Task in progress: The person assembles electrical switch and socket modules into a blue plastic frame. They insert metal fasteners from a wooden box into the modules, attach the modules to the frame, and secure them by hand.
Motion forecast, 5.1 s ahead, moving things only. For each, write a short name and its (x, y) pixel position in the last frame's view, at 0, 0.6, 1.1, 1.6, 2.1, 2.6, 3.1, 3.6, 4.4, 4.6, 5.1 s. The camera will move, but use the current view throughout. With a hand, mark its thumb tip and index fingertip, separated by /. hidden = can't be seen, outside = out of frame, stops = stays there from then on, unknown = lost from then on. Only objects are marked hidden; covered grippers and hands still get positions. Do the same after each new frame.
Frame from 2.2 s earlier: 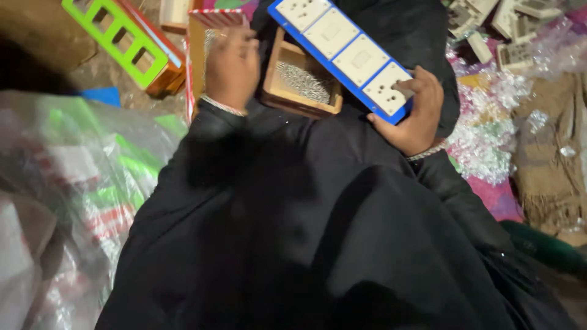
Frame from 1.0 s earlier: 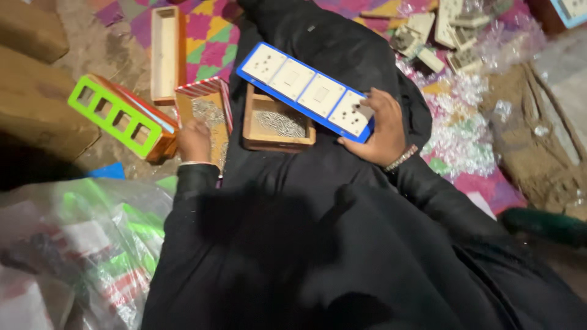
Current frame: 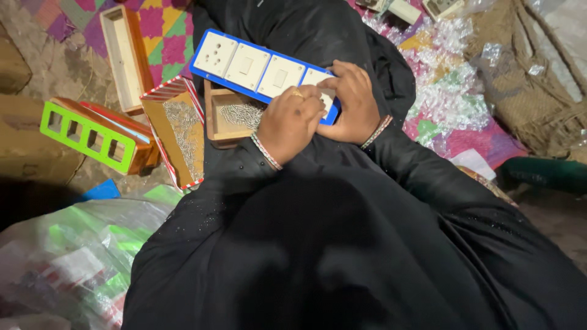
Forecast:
left hand: (324, 114)/(321, 107) (310, 126)/(317, 112) (309, 131)/(315, 115) (183, 134)/(180, 139) (218, 154)/(214, 157) (199, 147)/(197, 141) (175, 122)/(176, 125) (295, 78)/(291, 74) (310, 94)/(314, 78) (243, 87)/(240, 73) (219, 149)/(216, 151)
right hand: (315, 117)/(325, 82) (312, 119)/(323, 85) (311, 118)/(328, 82) (316, 127)/(328, 90) (316, 126)/(328, 90) (317, 123)/(331, 86) (313, 127)/(327, 92) (310, 131)/(327, 103) (311, 130)/(327, 102) (312, 132)/(328, 99) (312, 128)/(327, 86)

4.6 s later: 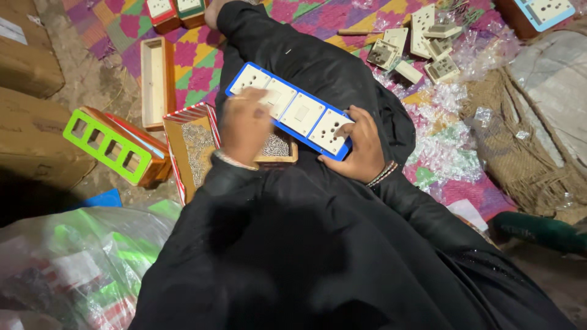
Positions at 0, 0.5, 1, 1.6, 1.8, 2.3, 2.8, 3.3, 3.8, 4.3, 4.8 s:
blue switchboard frame with white modules: (290, 109) (287, 106) (281, 105) (288, 101) (283, 104) (285, 105) (285, 104) (281, 107) (276, 96) (275, 93) (277, 100)
left hand: (266, 111)/(265, 99) (228, 168)/(225, 170) (200, 163)/(198, 164) (292, 99)/(291, 88) (331, 117)/(328, 112) (343, 118)/(342, 114) (320, 131)/(333, 119) (290, 134)/(290, 132) (288, 120)/(285, 119) stops
right hand: (323, 158)/(342, 130) (324, 155)/(342, 118) (317, 154)/(336, 104) (317, 155)/(342, 102) (316, 157)/(344, 103) (319, 153)/(348, 102) (318, 154)/(347, 101) (316, 154)/(338, 100) (321, 138)/(313, 113) (319, 134)/(308, 111) (324, 139)/(314, 118)

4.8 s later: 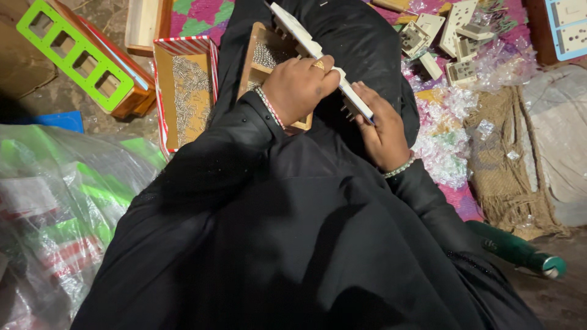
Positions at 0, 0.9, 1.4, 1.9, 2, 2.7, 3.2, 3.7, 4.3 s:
blue switchboard frame with white modules: (321, 57) (333, 69) (330, 68) (334, 66) (333, 66) (338, 65) (342, 66) stops
two-compartment wooden box of fasteners: (264, 71) (264, 71) (264, 71) (263, 76) (264, 78) (257, 81) (250, 84) (266, 81) (268, 80)
left hand: (329, 82)/(327, 78) (284, 98)/(283, 97) (202, 78)/(201, 78) (250, 66)/(231, 64) (259, 78)/(240, 70) (230, 78)/(222, 65) (233, 59)/(241, 44) (268, 55)/(272, 48) (300, 91)/(300, 90)
right hand: (358, 115)/(355, 90) (364, 121)/(360, 99) (364, 120)/(360, 99) (365, 116)/(361, 95) (364, 116)/(360, 94) (393, 116)/(383, 98) stops

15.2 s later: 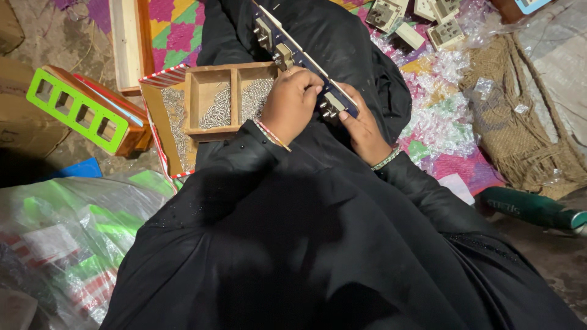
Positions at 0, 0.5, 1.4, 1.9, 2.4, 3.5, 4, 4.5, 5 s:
blue switchboard frame with white modules: (304, 60) (303, 61) (304, 60) (305, 60) (305, 62) (306, 54) (294, 69) stops
left hand: (319, 87)/(320, 85) (323, 88)/(322, 86) (323, 89)/(319, 89) (321, 95)/(326, 89) (317, 99)/(328, 91) (314, 89)/(325, 81) (263, 104)/(263, 102) (262, 95)/(262, 93) (290, 103)/(287, 103)
right hand: (341, 112)/(335, 85) (341, 113)/(335, 84) (342, 113)/(336, 84) (342, 113)/(336, 84) (342, 113)/(336, 84) (345, 110)/(338, 83) (343, 108)/(336, 82) (350, 104)/(343, 81) (349, 98)/(339, 83)

